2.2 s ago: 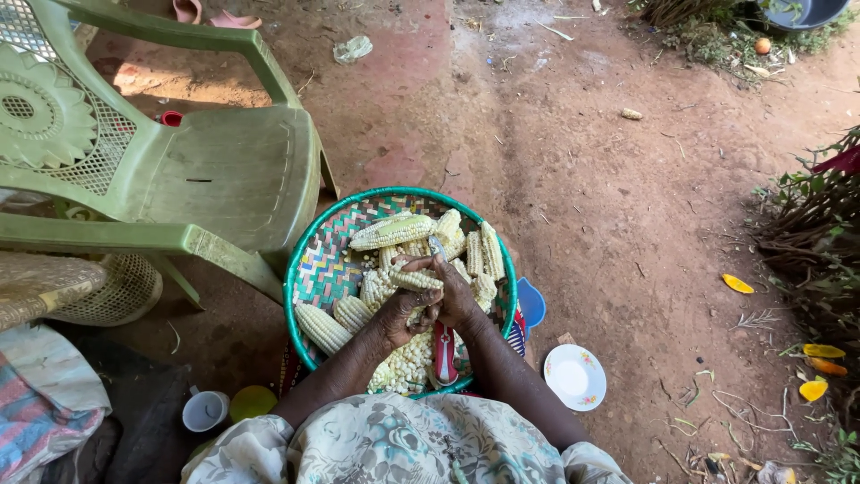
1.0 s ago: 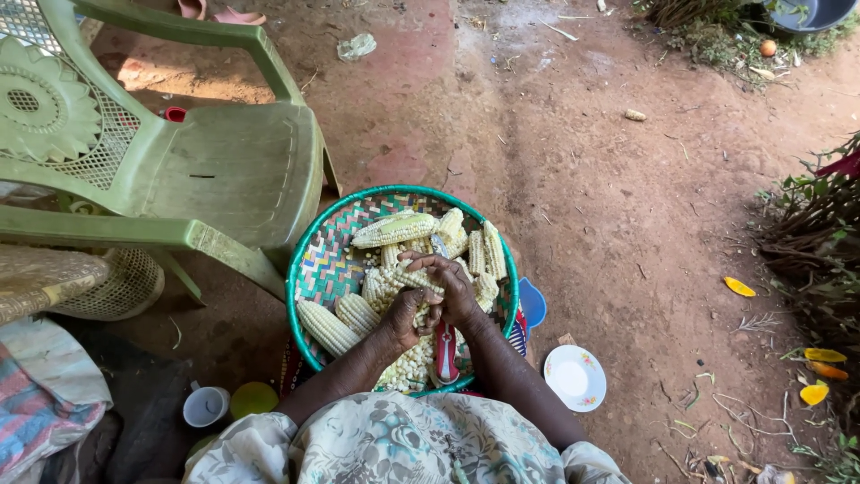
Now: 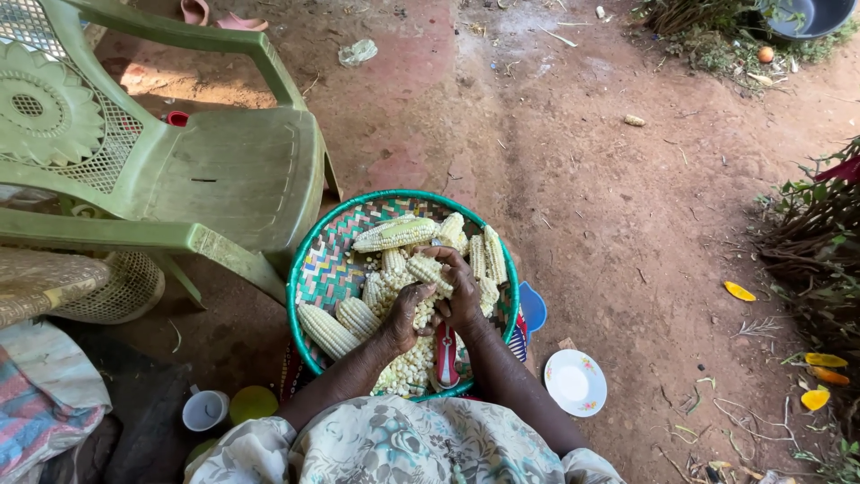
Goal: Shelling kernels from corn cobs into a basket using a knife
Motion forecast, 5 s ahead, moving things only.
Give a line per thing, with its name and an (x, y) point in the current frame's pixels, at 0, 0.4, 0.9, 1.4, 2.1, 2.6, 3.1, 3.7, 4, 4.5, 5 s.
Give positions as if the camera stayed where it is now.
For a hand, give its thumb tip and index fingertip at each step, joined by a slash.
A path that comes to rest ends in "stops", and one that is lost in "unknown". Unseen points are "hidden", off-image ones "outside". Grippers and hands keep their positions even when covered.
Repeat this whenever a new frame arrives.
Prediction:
short corn cob piece: (430, 273) (429, 276) (430, 276) (429, 275) (434, 284) (442, 281) (443, 283) (444, 285) (435, 284) (438, 281) (427, 280)
left hand: (434, 286)/(439, 298) (429, 298)/(438, 299) (428, 296)/(440, 294) (431, 300)/(433, 297) (435, 299)/(442, 304) (427, 270)/(435, 292) (436, 302)/(442, 309) (441, 306)/(430, 290) (421, 273)/(442, 302) (442, 292)/(441, 307) (438, 277)/(431, 297)
right hand: (445, 268)/(427, 252) (441, 270)/(422, 255) (439, 271)/(419, 257) (437, 273)/(415, 259) (444, 274)/(422, 265) (452, 272)/(427, 261) (454, 273)/(430, 264) (451, 272)/(437, 269) (442, 275)/(426, 263) (445, 268)/(432, 265) (440, 265)/(420, 242)

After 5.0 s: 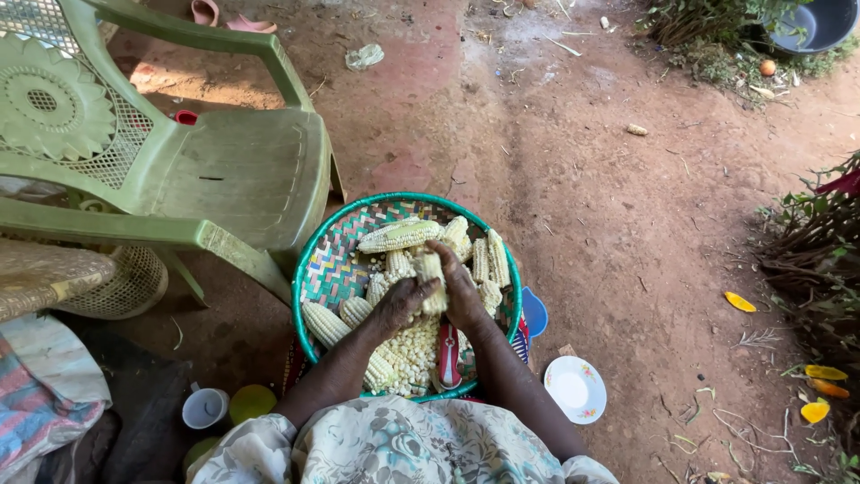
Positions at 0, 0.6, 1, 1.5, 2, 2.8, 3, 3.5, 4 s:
short corn cob piece: (430, 281) (425, 297) (425, 300) (421, 295) (482, 263) (470, 255) stops
red-handled knife: (449, 327) (449, 327) (449, 327) (449, 327) (449, 327) (440, 310) (455, 301) stops
whole white corn cob: (357, 313) (357, 313) (357, 313) (357, 313) (357, 313) (357, 313) (367, 316) (378, 314) (339, 281)
left hand: (441, 278)/(434, 299) (415, 268)/(425, 286) (429, 271)/(435, 291) (430, 279)/(433, 283) (393, 245)/(395, 235) (376, 277)/(370, 275) (375, 324)/(364, 293) (389, 315)/(384, 275) (333, 264)/(320, 240)
right hand: (444, 266)/(423, 244) (437, 260)/(433, 265) (438, 269)/(435, 272) (417, 292)/(429, 290) (483, 241)/(491, 234) (435, 374)/(441, 331) (475, 351)/(467, 319) (474, 348)/(471, 317) (484, 342)/(480, 316)

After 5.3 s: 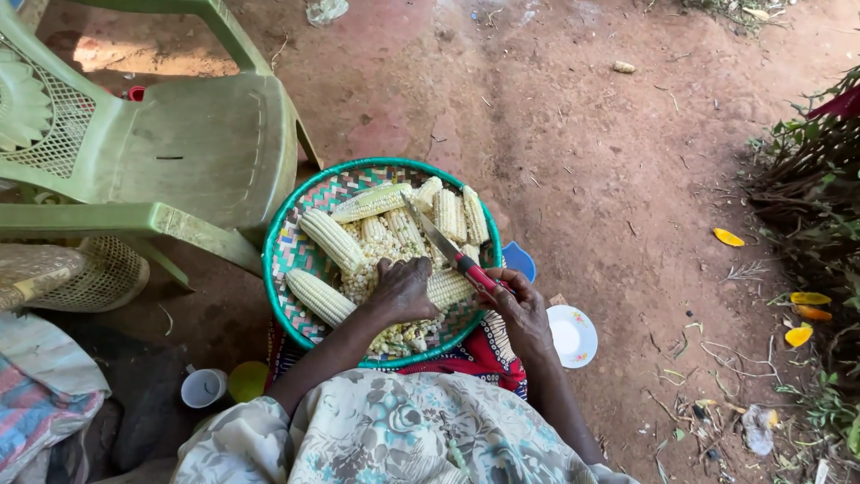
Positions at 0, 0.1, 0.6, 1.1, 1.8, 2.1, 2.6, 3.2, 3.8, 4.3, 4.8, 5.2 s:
red-handled knife: (457, 257) (461, 257) (489, 247) (496, 285) (461, 303) (454, 307) (438, 305) (448, 304) (443, 299) (442, 303) (446, 296) (436, 292)
thick white corn cob: (446, 288) (438, 281) (358, 248) (342, 240) (384, 200) (351, 194) (316, 199) (330, 216) (332, 216) (311, 231) (347, 240) (349, 238)
left hand: (431, 313)/(428, 278) (429, 308)/(422, 272) (384, 252)/(385, 238) (381, 228)/(385, 207) (401, 177)/(420, 175) (403, 190)/(411, 195) (398, 196)/(396, 213) (394, 198)/(403, 199) (402, 205)/(403, 213) (394, 202)/(400, 214) (403, 208)/(409, 208) (404, 211)/(404, 215)
right hand: (498, 286)/(490, 271) (500, 289)/(493, 270) (497, 300)/(493, 261) (474, 311)/(485, 281) (460, 320)/(463, 283) (452, 323)/(458, 315) (442, 332)/(444, 319) (450, 328)/(447, 304) (442, 317)/(447, 293) (445, 327)/(444, 302) (448, 320)/(451, 307) (434, 306)/(440, 304)

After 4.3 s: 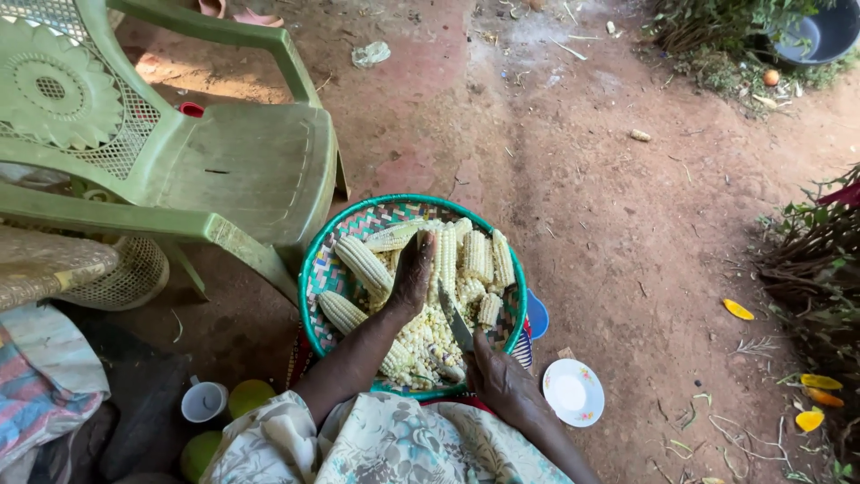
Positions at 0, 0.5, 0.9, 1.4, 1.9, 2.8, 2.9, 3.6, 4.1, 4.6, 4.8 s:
red-handled knife: (465, 340) (470, 334) (460, 329) (469, 336) (470, 331) (471, 331) (473, 329) (464, 325) (473, 319) stops
thick white corn cob: (441, 261) (445, 266) (443, 263) (444, 266) (443, 269) stops
left hand: (433, 236)/(435, 248) (441, 243)/(444, 244) (442, 246)/(438, 250) (436, 243)/(439, 233) (440, 249)/(443, 254) (440, 249)/(443, 235) (443, 251)/(443, 235) (443, 255)/(440, 242) (438, 255)/(442, 236) (445, 262)/(452, 242) (447, 262)/(450, 243)
right hand: (468, 365)/(469, 339) (471, 358)/(476, 345) (458, 342)/(464, 340) (471, 362)/(477, 354) (469, 355)/(473, 344) (470, 360)/(477, 349) (470, 354)/(479, 347) (456, 336)/(463, 339) (468, 336)/(476, 330) stops

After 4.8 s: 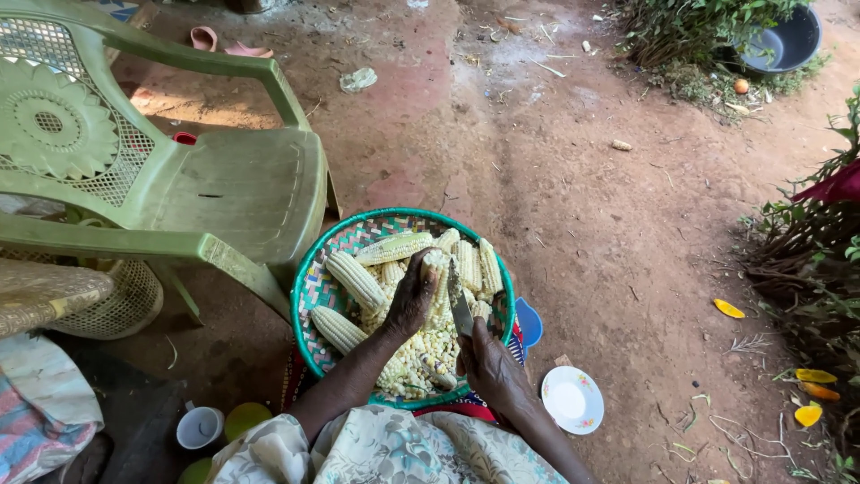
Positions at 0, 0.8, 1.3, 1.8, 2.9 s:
red-handled knife: (465, 328) (453, 339) (472, 308) stops
thick white corn cob: (437, 281) (415, 280) (392, 279) (427, 292) (422, 309)
left hand: (434, 271)/(437, 253) (412, 258)/(393, 252) (388, 258)/(370, 248) (421, 273)/(406, 257) (418, 286)/(408, 275)
right hand: (458, 345)/(466, 348) (447, 358)/(453, 337) (504, 308)/(507, 283) (534, 363)/(532, 371) (536, 403)/(537, 415)

